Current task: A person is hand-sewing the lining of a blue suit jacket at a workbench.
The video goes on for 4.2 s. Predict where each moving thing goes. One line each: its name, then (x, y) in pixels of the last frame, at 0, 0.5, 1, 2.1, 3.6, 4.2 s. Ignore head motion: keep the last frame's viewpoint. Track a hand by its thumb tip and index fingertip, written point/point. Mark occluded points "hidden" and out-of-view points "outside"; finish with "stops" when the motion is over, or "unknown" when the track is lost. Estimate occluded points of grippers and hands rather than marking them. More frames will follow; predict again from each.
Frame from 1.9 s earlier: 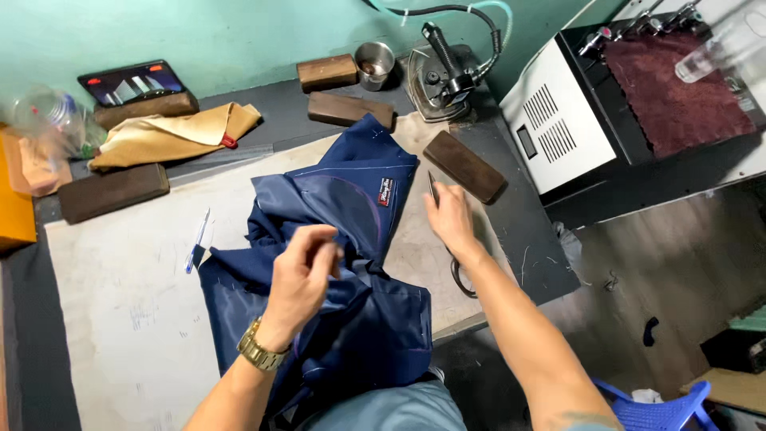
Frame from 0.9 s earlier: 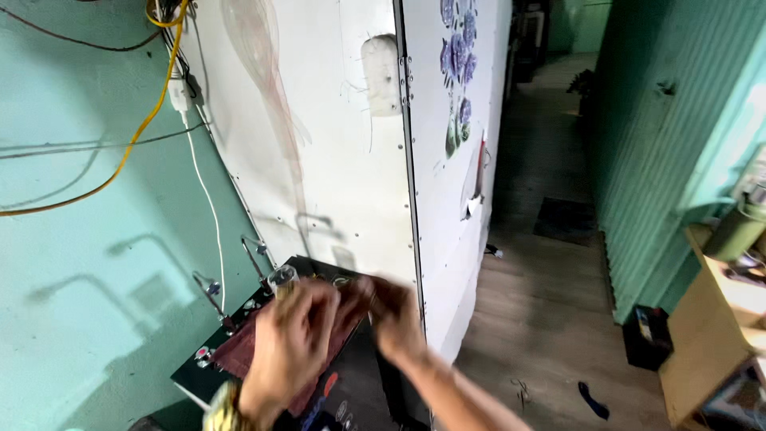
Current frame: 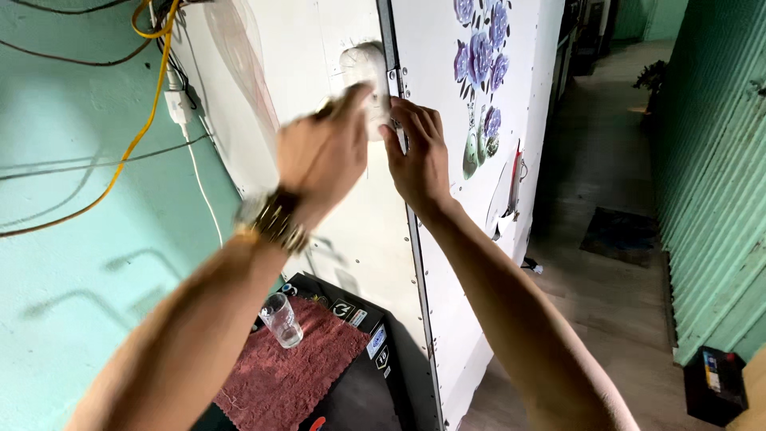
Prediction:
left hand: (366, 119)/(366, 120) (368, 115)/(359, 137) (279, 197)/(283, 199) unknown
right hand: (388, 123)/(391, 115) (366, 154)/(381, 147) (303, 231)/(325, 218) unknown

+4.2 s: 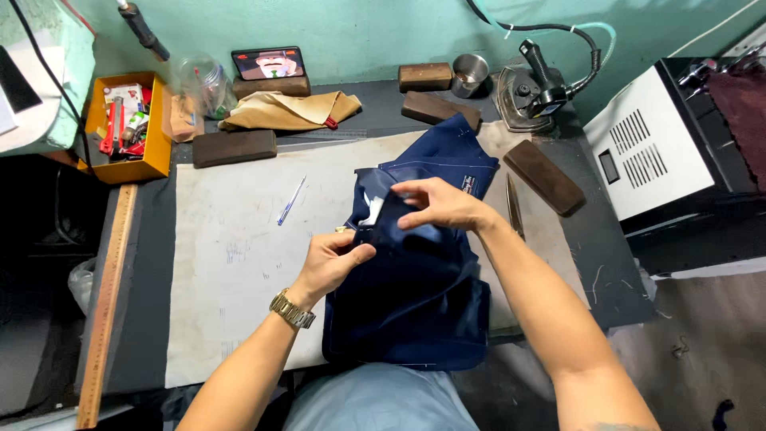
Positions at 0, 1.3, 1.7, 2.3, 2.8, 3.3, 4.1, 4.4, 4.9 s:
blue suit jacket: (413, 257) (397, 239) (399, 235) (399, 238) (396, 229) (398, 229) (397, 223) (397, 228) (400, 235)
sewing needle with white thread: hidden (345, 200) (348, 187) (350, 180) (352, 177) (354, 174) (359, 173) (354, 174) (327, 175)
left hand: (365, 248)/(365, 249) (347, 205)/(350, 203) (354, 189)/(357, 191) (350, 178)/(355, 176) (328, 173)/(333, 152) (351, 179)/(347, 182) (353, 172)/(354, 177) (350, 176)/(350, 179) (362, 177)/(373, 178)
right hand: (402, 230)/(392, 188) (359, 194)/(359, 176) (364, 189)/(366, 172) (364, 184)/(367, 166) (363, 176)/(366, 159) (367, 172)/(363, 157) (373, 184)/(366, 173) (368, 188)/(364, 176) (364, 191)/(359, 179)

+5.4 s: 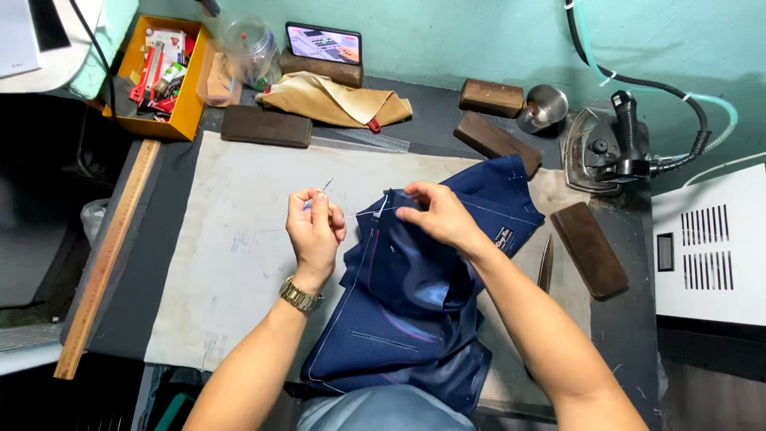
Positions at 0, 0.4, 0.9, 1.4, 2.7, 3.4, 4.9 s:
sewing needle with white thread: (326, 198) (394, 197) (401, 202) (406, 203) (404, 219) (383, 194) (421, 203)
left hand: (316, 195)/(318, 194) (385, 209)/(392, 208) (395, 204)/(397, 207) (401, 202)/(399, 204) (388, 214)/(405, 219) (375, 185)/(379, 185) (415, 196)/(418, 194)
right hand: (402, 212)/(405, 195) (419, 217)/(425, 195) (421, 215)/(425, 200) (427, 217)/(428, 195) (409, 224)/(411, 207) (397, 230)/(404, 204) (428, 236)/(443, 212)

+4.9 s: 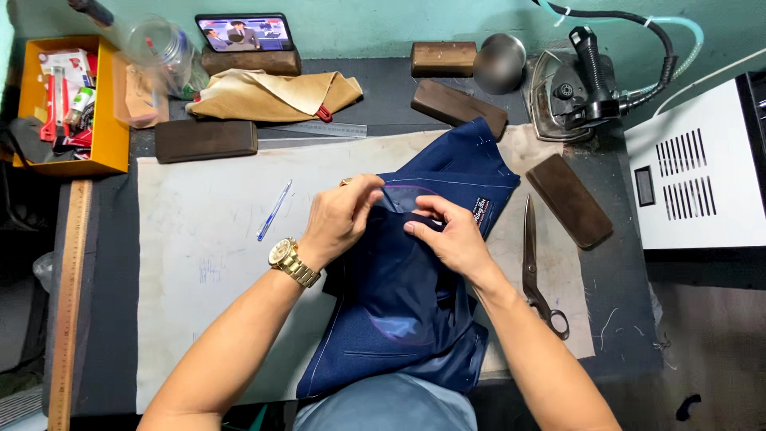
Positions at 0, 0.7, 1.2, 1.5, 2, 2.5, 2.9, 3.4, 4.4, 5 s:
blue suit jacket: (401, 273) (399, 270) (402, 272) (403, 269) (405, 265) (403, 265) (407, 266) (410, 265) (416, 270) (417, 274)
sewing needle with white thread: (388, 199) (383, 212) (391, 219) (381, 211) (395, 213) (398, 208) (394, 215) (392, 220) (413, 233) (397, 233)
left hand: (380, 194)/(382, 189) (380, 208)/(381, 216) (387, 221)/(386, 224) (377, 212)/(378, 214) (388, 216)/(386, 218) (392, 212)/(392, 213) (388, 216)/(390, 217) (387, 220)/(388, 222) (395, 231)/(398, 237) (382, 212)/(386, 198)
right hand: (404, 229)/(414, 201) (400, 215)/(400, 192) (402, 224)/(392, 217) (408, 226)/(415, 201) (408, 219)/(414, 200) (416, 217)/(424, 195) (412, 219)/(417, 198) (400, 226)/(400, 213) (406, 219)/(414, 211) (409, 230)/(418, 210)

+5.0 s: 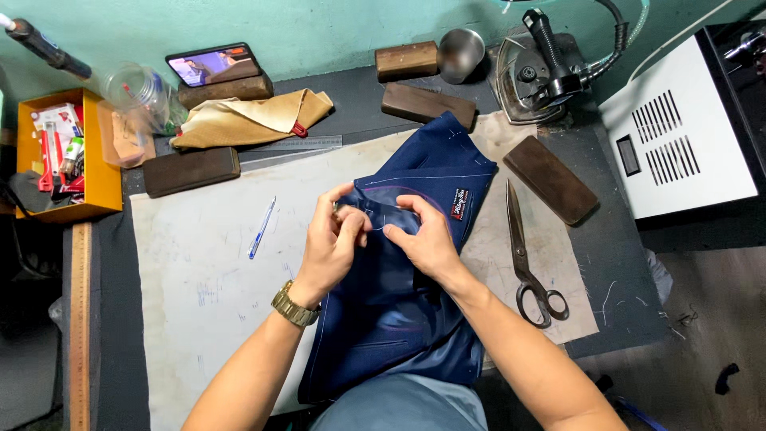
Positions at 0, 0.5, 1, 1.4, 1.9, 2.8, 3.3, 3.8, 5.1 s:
sewing needle with white thread: (369, 227) (376, 211) (379, 225) (382, 225) (379, 220) (387, 212) (399, 216) (389, 210) (380, 211)
left hand: (351, 210)/(354, 196) (367, 197)/(372, 204) (367, 232)/(373, 231) (376, 234)/(382, 231) (373, 226)/(377, 223) (376, 217)/(383, 214) (388, 215)/(390, 216) (382, 208)/(382, 208) (380, 202)/(378, 205)
right hand: (387, 225)/(394, 204) (408, 226)/(427, 206) (400, 220)/(417, 204) (362, 193)/(373, 179) (364, 202)/(358, 182) (411, 222)/(426, 201) (404, 222)/(418, 210) (412, 217)/(425, 202) (391, 215)/(405, 210)

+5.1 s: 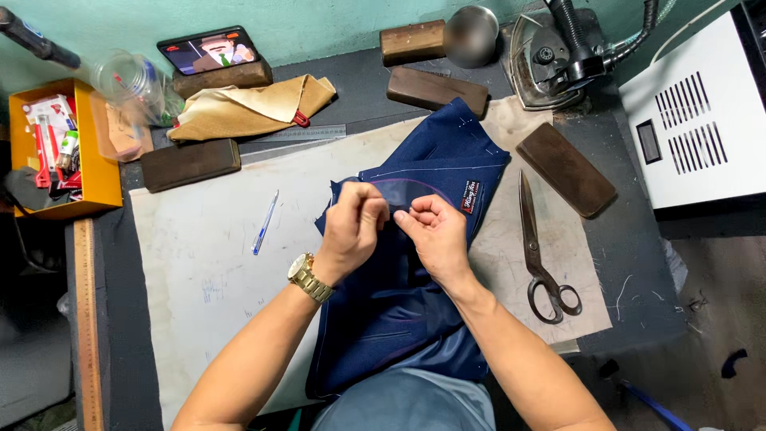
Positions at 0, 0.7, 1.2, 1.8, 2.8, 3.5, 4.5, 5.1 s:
large tailor's scissors: (536, 256) (536, 256) (536, 256) (536, 256) (536, 256) (536, 256) (496, 257) (474, 250)
sewing needle with white thread: (388, 213) (381, 211) (390, 212) (394, 210) (396, 208) (394, 212) (381, 186) (369, 194)
left hand: (388, 203)/(386, 207) (371, 187)/(371, 200) (381, 216)/(383, 218) (380, 209)/(381, 215) (385, 207)/(383, 212) (390, 214)/(397, 202) (372, 183)/(384, 183) (363, 194)/(372, 192)
right hand: (398, 213)/(412, 207) (397, 219)/(409, 209) (403, 219)/(411, 213) (410, 214)/(423, 203) (391, 208)/(409, 207) (399, 211)/(416, 209) (481, 207)/(482, 235) (429, 218)/(446, 234)

